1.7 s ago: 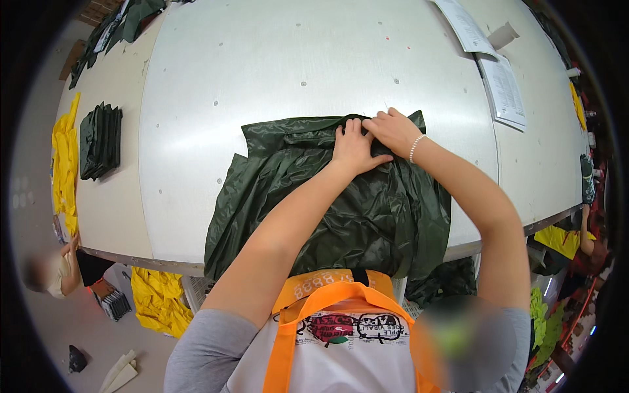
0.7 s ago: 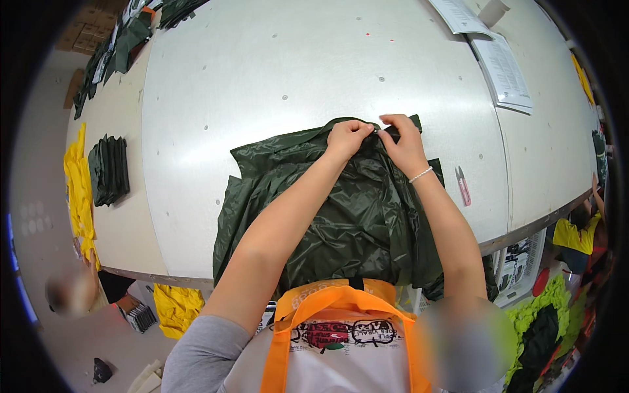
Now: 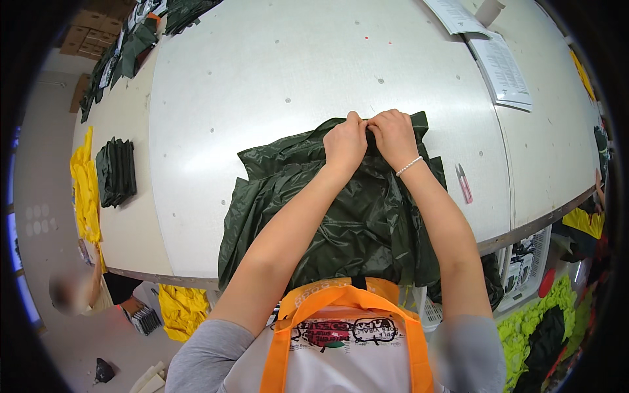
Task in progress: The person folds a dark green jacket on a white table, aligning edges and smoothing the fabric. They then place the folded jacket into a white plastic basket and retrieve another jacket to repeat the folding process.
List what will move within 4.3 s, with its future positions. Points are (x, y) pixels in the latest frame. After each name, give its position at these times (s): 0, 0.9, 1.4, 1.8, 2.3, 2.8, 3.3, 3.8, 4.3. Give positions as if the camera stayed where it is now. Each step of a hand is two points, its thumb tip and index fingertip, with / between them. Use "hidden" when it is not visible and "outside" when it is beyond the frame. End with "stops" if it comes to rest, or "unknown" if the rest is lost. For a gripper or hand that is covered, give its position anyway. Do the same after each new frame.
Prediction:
dark green jacket: (332, 208) (332, 210) (332, 213) (308, 226) (289, 241) (279, 244) (282, 248) (347, 208) (377, 196)
pink thread snips: (464, 184) (464, 184) (463, 185) (393, 187) (235, 197) (239, 204) (243, 204) (437, 158) (484, 141)
left hand: (363, 122)/(355, 125) (272, 141)/(266, 144) (268, 189)/(254, 189) (251, 192)/(252, 187) (254, 198)/(250, 193) (261, 204)/(247, 201) (257, 201)/(246, 202) (361, 143)/(344, 115) (391, 144)/(393, 139)
right hand: (373, 127)/(371, 123) (395, 123)/(396, 120) (465, 185)/(470, 183) (329, 162)/(332, 155) (255, 186)/(251, 177) (256, 199)/(264, 186) (258, 201)/(266, 188) (431, 160)/(437, 161) (476, 145)/(483, 140)

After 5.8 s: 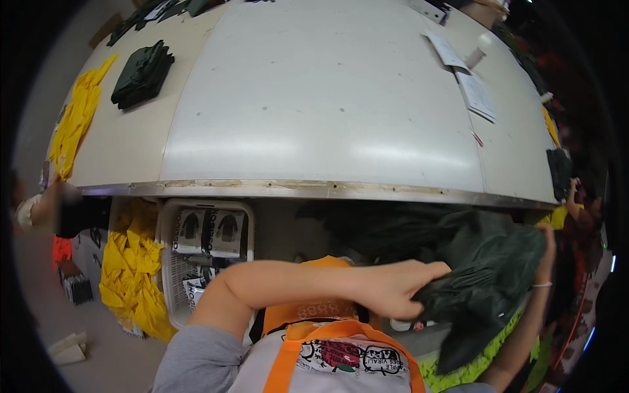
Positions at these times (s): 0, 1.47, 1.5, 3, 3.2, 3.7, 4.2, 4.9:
dark green jacket: (467, 260) (372, 32) (373, 47) (346, 115) (343, 116) (354, 117) (367, 121) (373, 120)

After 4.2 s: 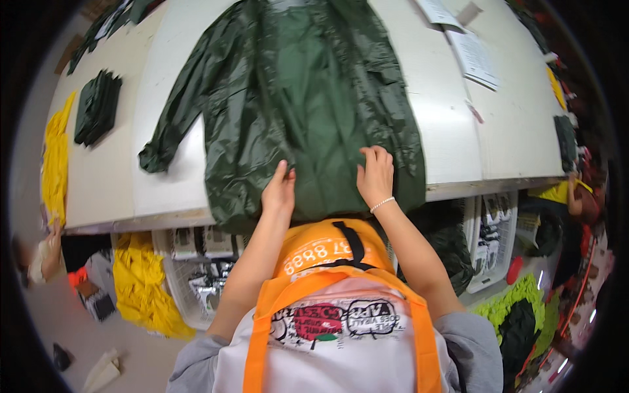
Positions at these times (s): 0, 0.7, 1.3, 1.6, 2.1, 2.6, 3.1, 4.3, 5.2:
dark green jacket: (313, 108) (317, 106) (309, 100) (308, 101) (307, 101) (299, 112) (301, 116) (300, 118) (300, 112)
left hand: (282, 163)/(281, 163) (285, 164)/(289, 165) (303, 163)/(303, 161) (305, 163)/(309, 166) (305, 163)/(309, 162) (304, 172)/(308, 173) (306, 174)/(309, 176) (319, 241)/(318, 253) (307, 267)/(304, 277)
right hand: (359, 167)/(362, 151) (369, 143)/(372, 149) (340, 159)/(340, 165) (311, 182)/(317, 176) (310, 182)/(312, 188) (320, 173)/(321, 175) (320, 176)/(320, 178) (326, 226)/(322, 220) (375, 70)/(375, 61)

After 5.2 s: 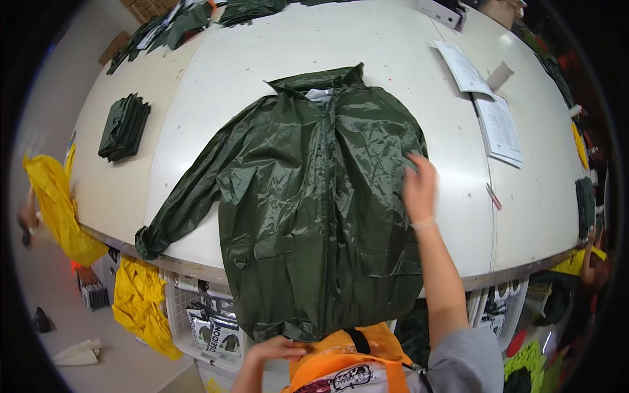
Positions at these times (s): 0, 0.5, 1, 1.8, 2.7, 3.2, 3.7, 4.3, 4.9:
dark green jacket: (322, 206) (323, 189) (321, 196) (321, 194) (319, 186) (322, 185) (323, 187) (324, 188) (322, 195)
left hand: (303, 350)/(299, 355) (217, 171)/(235, 171) (225, 192)/(214, 198) (276, 116)/(271, 116) (284, 140)/(278, 123) (295, 116)/(278, 118) (313, 129)/(299, 138) (318, 123)/(313, 134) (315, 122)/(306, 134)
right hand: (408, 169)/(410, 158) (406, 234)/(402, 234) (377, 230)/(391, 202) (354, 94)/(365, 100) (327, 152)/(327, 146) (332, 127)/(344, 113) (325, 131)/(328, 126) (319, 130)/(322, 128) (319, 133)/(327, 133)

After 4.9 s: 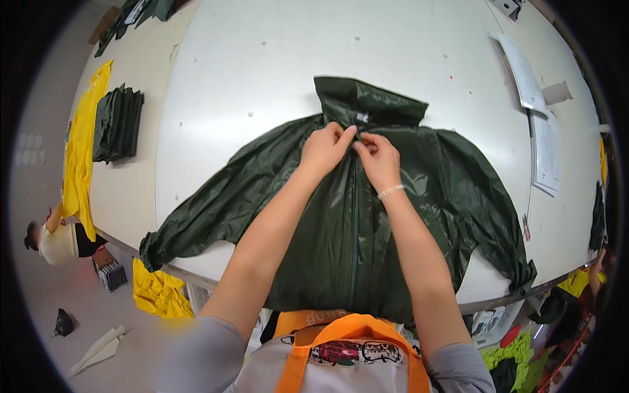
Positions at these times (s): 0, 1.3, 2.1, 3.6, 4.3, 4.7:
dark green jacket: (356, 216) (350, 218) (335, 207) (337, 209) (354, 202) (350, 211)
left hand: (352, 129)/(339, 140) (319, 212)/(331, 206) (249, 197)/(231, 177) (214, 240)/(198, 236) (204, 247)/(210, 245) (200, 246)/(203, 252)
right hand: (357, 143)/(365, 142) (347, 214)/(349, 216) (425, 202)/(446, 184) (435, 269)/(448, 262) (446, 296)/(439, 290) (457, 294)/(458, 292)

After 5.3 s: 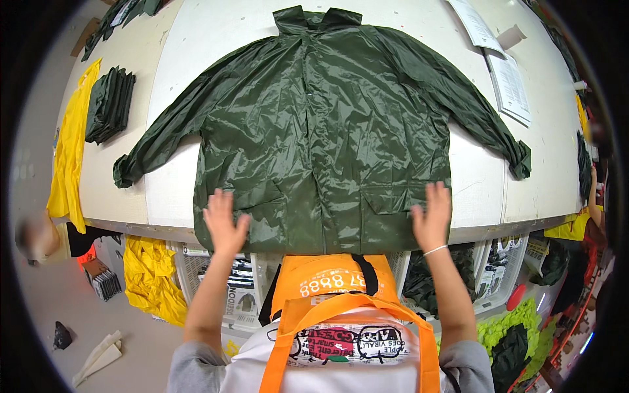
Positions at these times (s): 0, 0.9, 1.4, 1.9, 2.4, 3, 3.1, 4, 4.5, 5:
dark green jacket: (319, 138) (316, 123) (316, 117) (315, 101) (320, 117) (330, 125) (329, 125) (347, 120) (363, 97) (336, 121)
pink thread snips: (501, 136) (501, 136) (501, 136) (501, 136) (501, 136) (501, 136) (501, 136) (501, 136) (501, 136) (481, 100)
left hand: (246, 216)/(228, 193) (316, 150)/(300, 163) (315, 147)/(313, 159) (306, 199)/(300, 181) (304, 196)/(288, 171) (339, 196)/(334, 207) (339, 196)/(334, 208) (350, 185)/(344, 158) (332, 194)/(326, 165) (342, 201)/(333, 174)
right hand: (416, 206)/(430, 185) (327, 161)/(331, 159) (316, 162)/(322, 161) (348, 182)/(355, 166) (393, 173)/(410, 151) (348, 207)/(348, 202) (347, 207)/(348, 202) (420, 199)/(422, 192) (500, 138)/(504, 135) (478, 104)/(478, 99)

